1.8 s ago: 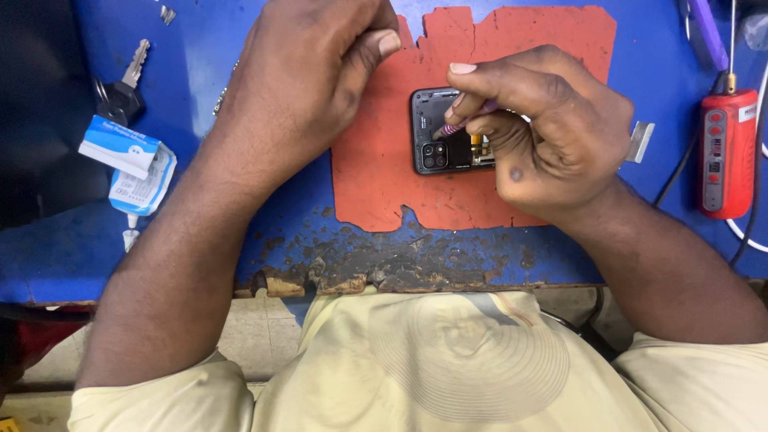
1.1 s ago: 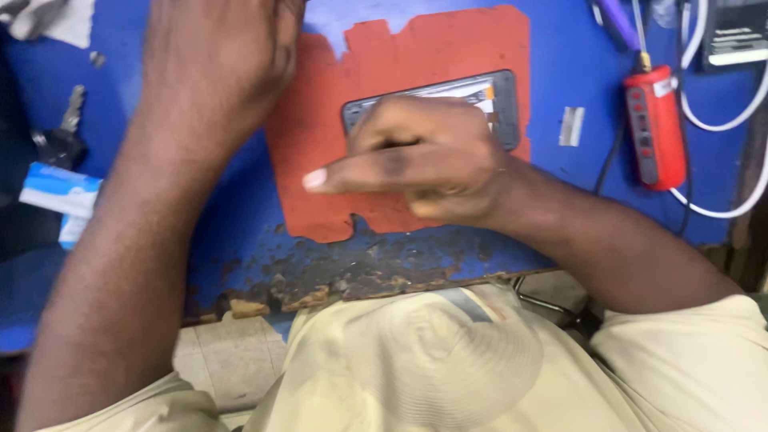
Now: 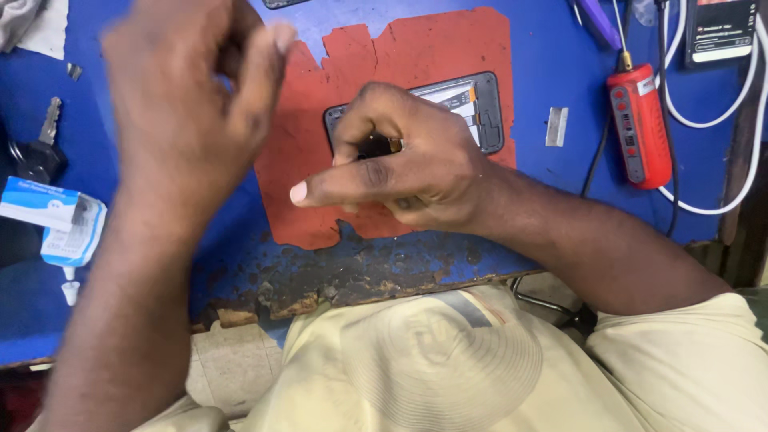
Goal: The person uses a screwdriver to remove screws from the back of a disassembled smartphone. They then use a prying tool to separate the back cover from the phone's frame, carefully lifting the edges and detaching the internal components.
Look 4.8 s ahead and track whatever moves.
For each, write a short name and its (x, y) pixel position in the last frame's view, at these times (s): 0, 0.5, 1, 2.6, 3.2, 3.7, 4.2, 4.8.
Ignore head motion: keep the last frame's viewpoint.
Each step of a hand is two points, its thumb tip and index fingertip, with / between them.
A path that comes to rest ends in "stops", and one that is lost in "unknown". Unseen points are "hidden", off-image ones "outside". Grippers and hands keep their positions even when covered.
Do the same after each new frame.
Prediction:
left hand: (264, 43)/(252, 63) (300, 98)/(296, 89) (310, 109)/(299, 100) (305, 95)/(296, 91) unknown
right hand: (337, 193)/(309, 193) (400, 172)/(327, 179) (403, 153)/(336, 152) (410, 127)/(373, 122) (413, 146)/(347, 150) (393, 152)/(338, 155) (424, 148)/(350, 150) (421, 144)/(345, 144)

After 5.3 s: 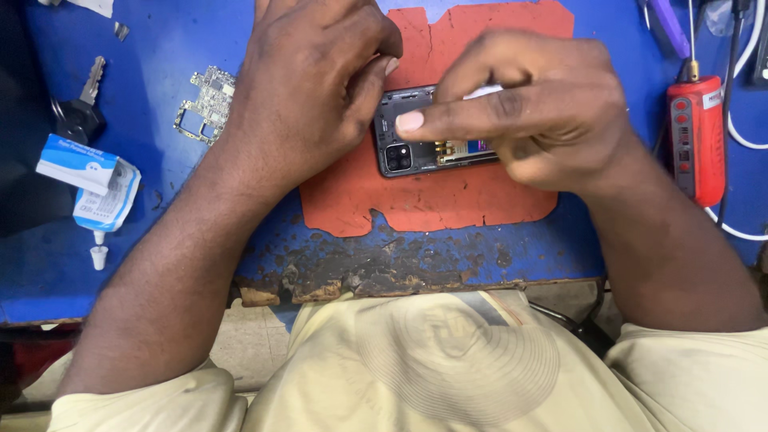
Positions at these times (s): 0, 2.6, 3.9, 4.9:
left hand: (377, 67)/(374, 61) outside (393, 99)/(409, 81) unknown
right hand: (469, 121)/(418, 116) (477, 72)/(437, 42) (454, 71)/(433, 44) (447, 69)/(416, 51)

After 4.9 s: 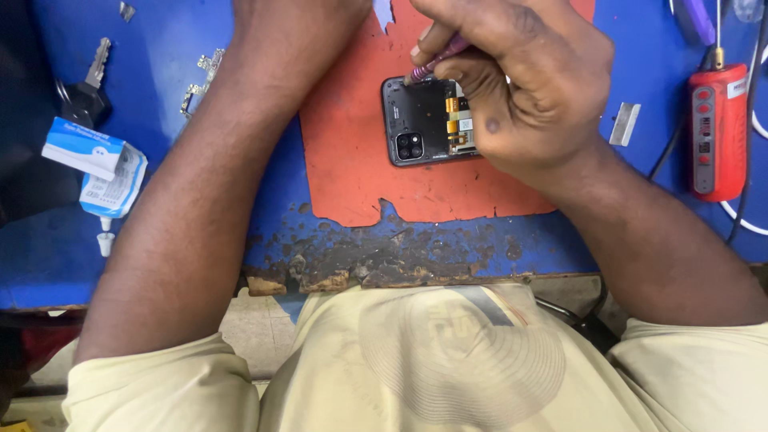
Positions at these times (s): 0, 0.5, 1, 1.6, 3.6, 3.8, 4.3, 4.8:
purple precision screwdriver: (442, 55) hidden hidden hidden (421, 54) (395, 76) (390, 81) (386, 85)
right hand: (453, 58)/(421, 38) (426, 68)/(378, 61) (437, 80)/(381, 64) (427, 88)/(382, 58) (432, 44)/(415, 17) (409, 69)/(376, 46) (393, 89)/(346, 91) (428, 73)/(364, 61)

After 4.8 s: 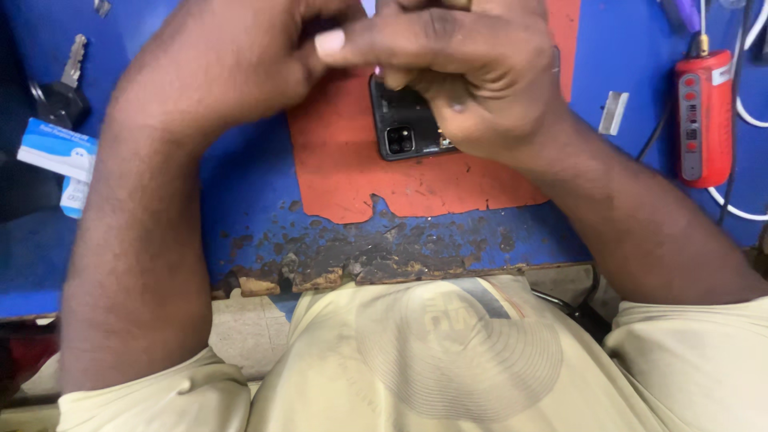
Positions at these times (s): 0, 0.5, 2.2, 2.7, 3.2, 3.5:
left hand: (336, 61)/(350, 43) (349, 86)/(364, 62) unknown
right hand: (421, 58)/(356, 43) (423, 52)/(359, 33) (383, 100)/(343, 95) (369, 96)/(334, 92) (415, 78)/(340, 70) (418, 87)/(346, 74)

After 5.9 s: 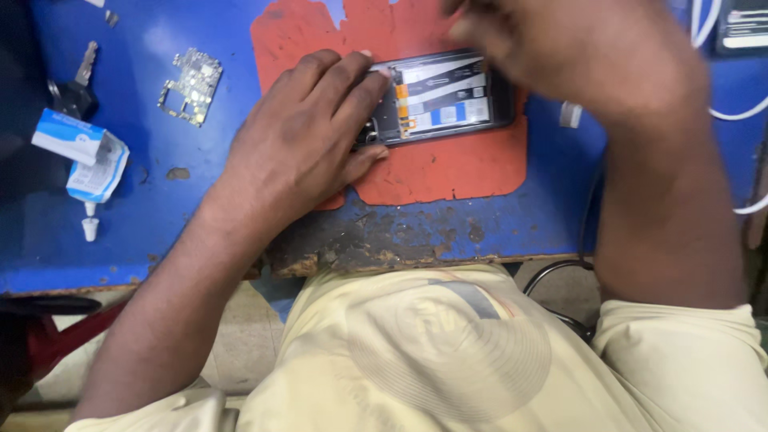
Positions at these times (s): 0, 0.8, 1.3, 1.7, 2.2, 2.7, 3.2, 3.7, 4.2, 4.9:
black smartphone with exposed back: (427, 100) (408, 63) (361, 72) (239, 141) (125, 200) outside outside outside outside outside
left hand: (375, 161)/(379, 72) outside outside outside outside outside outside outside outside outside
right hand: (454, 44)/(455, 11) (431, 28)/outside (399, 69)/(358, 33) (295, 132)/(261, 77) (202, 184)/(167, 117) (24, 142)/(25, 140) outside outside outside outside

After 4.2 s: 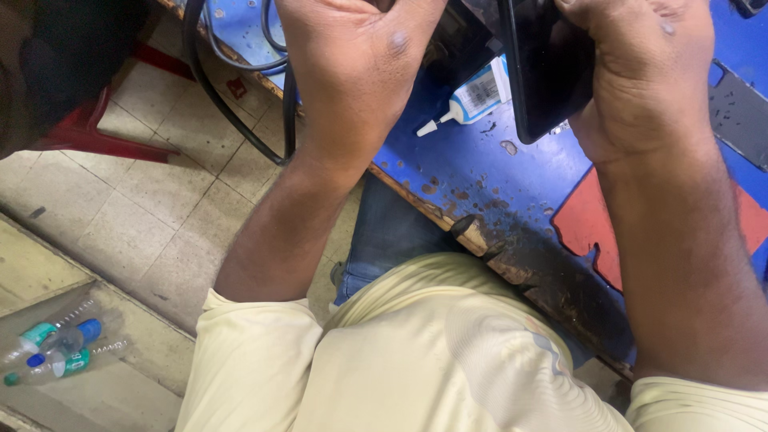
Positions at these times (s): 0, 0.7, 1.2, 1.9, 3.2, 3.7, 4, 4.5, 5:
black smartphone with exposed back: (547, 54) (519, 59) (650, 95) (740, 168) (750, 215) outside (755, 237) (660, 169) (605, 124)
left hand: outside/(385, 57) outside/(394, 35) (568, 71)/(592, 30) (717, 91)/(703, 107) (696, 99)/(685, 105) unknown
right hand: (570, 0)/outside (539, 16)/outside (657, 120)/(756, 40) (718, 181)/outside outside outside outside (630, 208)/(748, 171) (620, 216)/(698, 180)

